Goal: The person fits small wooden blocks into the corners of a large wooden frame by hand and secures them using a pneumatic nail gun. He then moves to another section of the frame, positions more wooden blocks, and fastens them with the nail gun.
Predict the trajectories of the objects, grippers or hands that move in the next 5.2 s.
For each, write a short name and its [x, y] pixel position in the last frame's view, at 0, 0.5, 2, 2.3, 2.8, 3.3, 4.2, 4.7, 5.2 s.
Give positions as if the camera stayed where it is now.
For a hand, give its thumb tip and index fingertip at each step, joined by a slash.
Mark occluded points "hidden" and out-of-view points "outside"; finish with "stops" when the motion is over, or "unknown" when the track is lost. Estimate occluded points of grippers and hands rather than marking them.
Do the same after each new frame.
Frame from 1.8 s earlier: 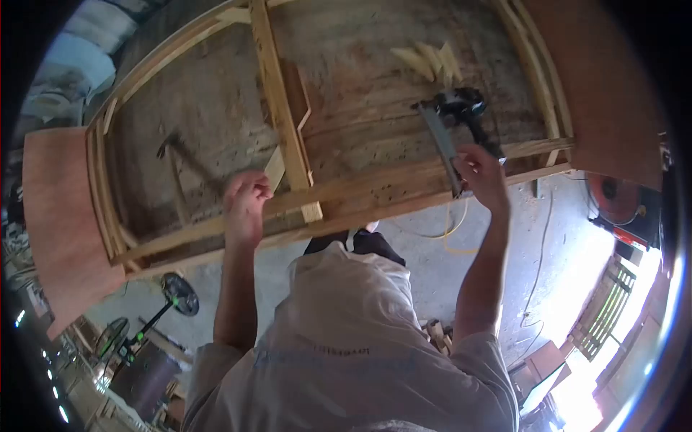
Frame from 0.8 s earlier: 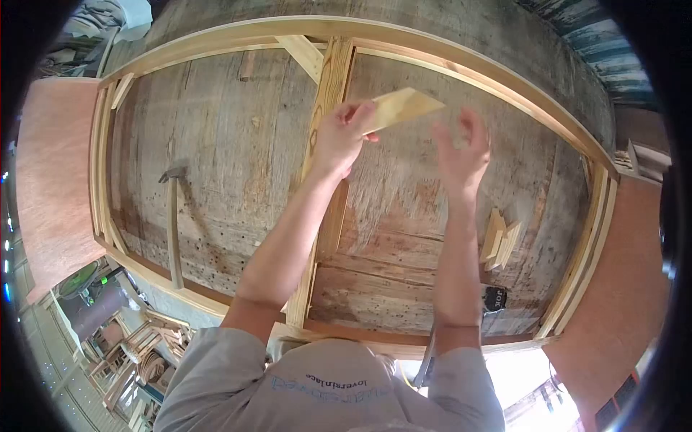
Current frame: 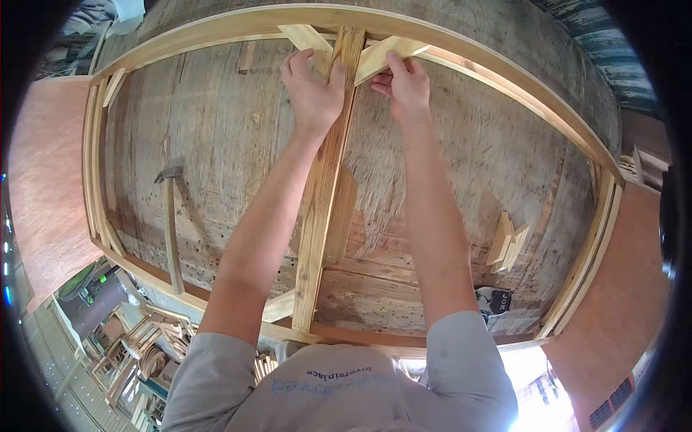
angle-cut wooden block: [386, 54] [386, 54] [390, 52] [390, 52] [391, 52] [406, 49] [398, 80] [387, 56] [386, 54]
left hand: [339, 65]/[311, 51] [352, 74]/[317, 51] [359, 74]/[319, 52] [357, 74]/[317, 52] [358, 73]/[319, 53] [401, 62]/[384, 9] [385, 35]/[372, 10] [372, 37]/[371, 16] [369, 43]/[366, 18]
right hand: [388, 52]/[387, 58] [391, 53]/[385, 56] [382, 62]/[396, 56] [383, 61]/[393, 56] [384, 61]/[390, 55] [385, 61]/[385, 57] [409, 81]/[411, 74] [388, 58]/[408, 52] [388, 56]/[408, 52]

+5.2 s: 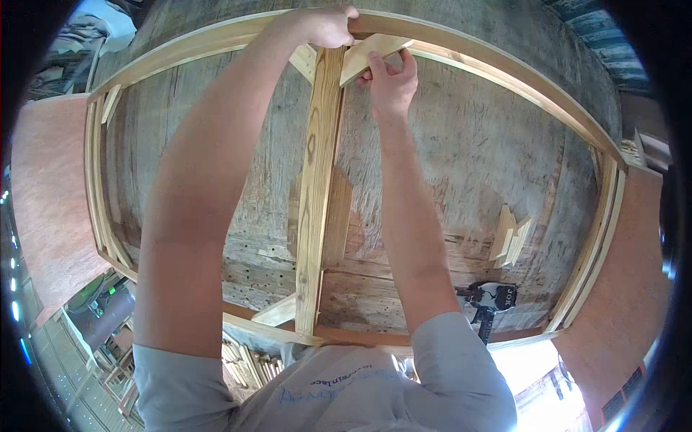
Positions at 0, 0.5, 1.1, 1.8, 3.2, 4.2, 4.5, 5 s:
angle-cut wooden block: [370, 53] [373, 50] [380, 47] [382, 51] [385, 47] stops
black pneumatic nail gun: [488, 306] [488, 306] [488, 306] [488, 306] [460, 117] stops
left hand: [351, 44]/[348, 18] [357, 50]/[352, 18] [359, 60]/[357, 14] [366, 65]/[360, 15] [362, 59]/[362, 11] [360, 61]/[362, 11] [362, 60]/[363, 9] [360, 65]/[356, 31]
right hand: [371, 54]/[392, 49] [372, 54]/[393, 50] [374, 54]/[390, 50] [499, 281]/[508, 257] [481, 143]/[470, 118] [481, 135]/[460, 101] [482, 132]/[462, 101] [480, 131]/[466, 104]

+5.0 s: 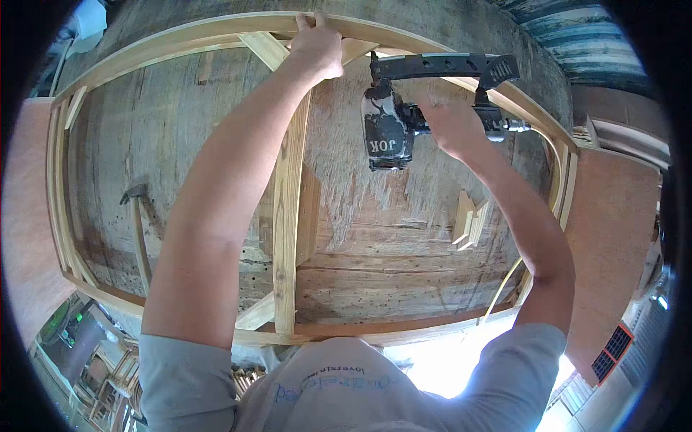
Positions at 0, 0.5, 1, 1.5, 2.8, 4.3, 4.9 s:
angle-cut wooden block: [354, 49] [353, 50] [343, 56] [341, 57] [340, 55] [350, 55] [351, 55]
black pneumatic nail gun: [417, 108] [416, 109] [418, 186] [388, 157] [371, 137] [371, 147] [371, 150]
left hand: [330, 66]/[327, 35] [330, 65]/[327, 39] [345, 59]/[324, 42] [351, 42]/[329, 29] [313, 67]/[327, 36] [362, 62]/[355, 38] [369, 48]/[358, 28]
right hand: [440, 123]/[426, 100] [443, 129]/[424, 101] [447, 215]/[443, 175] [401, 149]/[392, 152] [406, 134]/[376, 124] [396, 139]/[370, 133] [399, 147]/[374, 142]

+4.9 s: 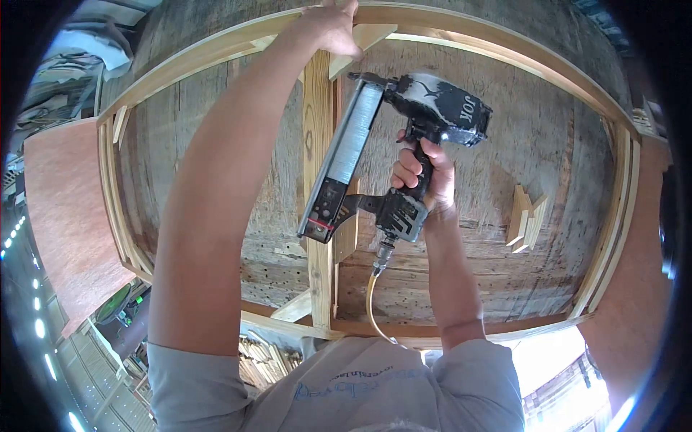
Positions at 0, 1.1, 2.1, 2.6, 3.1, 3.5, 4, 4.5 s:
angle-cut wooden block: [365, 41] [332, 50] stops
black pneumatic nail gun: [400, 144] [470, 141] [400, 6] [397, 13] [385, 14] [383, 13] [421, 21] outside
left hand: [380, 30]/[365, 11] [344, 50]/[367, 59] [355, 62]/[403, 57] [348, 60]/[395, 54] [345, 62]/[383, 54] [344, 58]/[383, 48] [363, 94]/[387, 43] [371, 57]/[384, 35]
right hand: [428, 139]/[400, 135] [452, 166]/[452, 129] outside outside outside outside [394, 6]/outside [369, 26]/[369, 12]

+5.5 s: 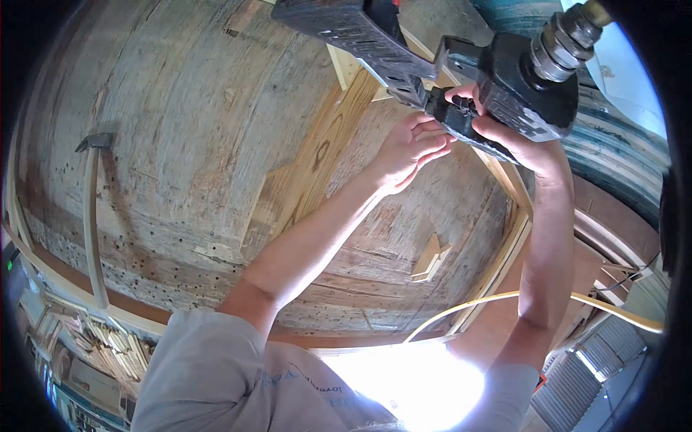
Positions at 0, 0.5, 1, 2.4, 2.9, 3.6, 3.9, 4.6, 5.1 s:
black pneumatic nail gun: [460, 84] [528, 152] outside [397, 328] stops
angle-cut wooden block: [439, 261] [439, 261] [439, 261] [439, 261] [438, 254] [282, 326] [276, 328] [281, 334] [300, 332]
left hand: [444, 138]/[447, 121] [458, 183]/[468, 166] outside outside [243, 392]/[238, 392] [289, 339]/[296, 331] [272, 320]/[278, 314] [274, 332]/[280, 322] [304, 339]/[300, 324]
right hand: [474, 122]/[483, 112] [512, 209]/[525, 199] outside [438, 339]/[428, 339] [430, 260]/[437, 258] [293, 338]/[293, 330] [285, 335]/[284, 326] [295, 345]/[290, 331] [302, 344]/[305, 327]

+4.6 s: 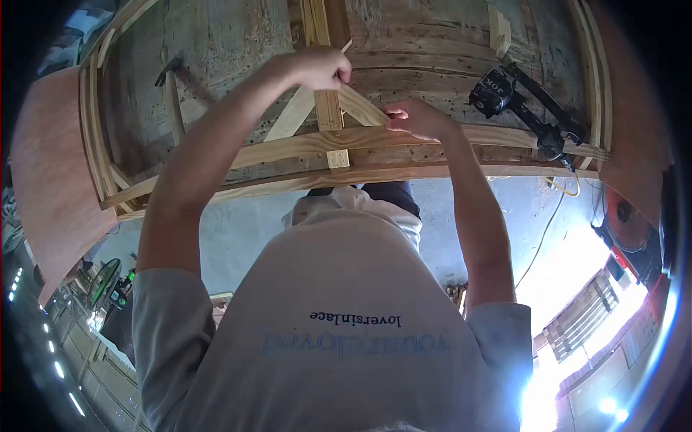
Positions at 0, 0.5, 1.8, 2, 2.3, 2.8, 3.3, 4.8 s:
black pneumatic nail gun: [519, 106] [519, 106] [519, 106] [519, 106] [519, 106] [519, 106] [519, 106] [446, 72]
angle-cut wooden block: [362, 107] [373, 82] [361, 107] [361, 107] [360, 106] [370, 114] [377, 114] [377, 115]
left hand: [341, 90]/[347, 82] [365, 67]/[361, 64] [339, 84]/[343, 79] [336, 84]/[340, 81] [336, 83]/[342, 79] [361, 104]/[362, 92] [379, 123]/[375, 104] [372, 107]/[368, 102]
right hand: [387, 122]/[378, 113] [389, 107]/[387, 92] [388, 124]/[374, 109] [389, 124]/[374, 110] [388, 124]/[374, 109] [388, 125]/[374, 113] [391, 125]/[377, 115] [455, 66]/[456, 79]

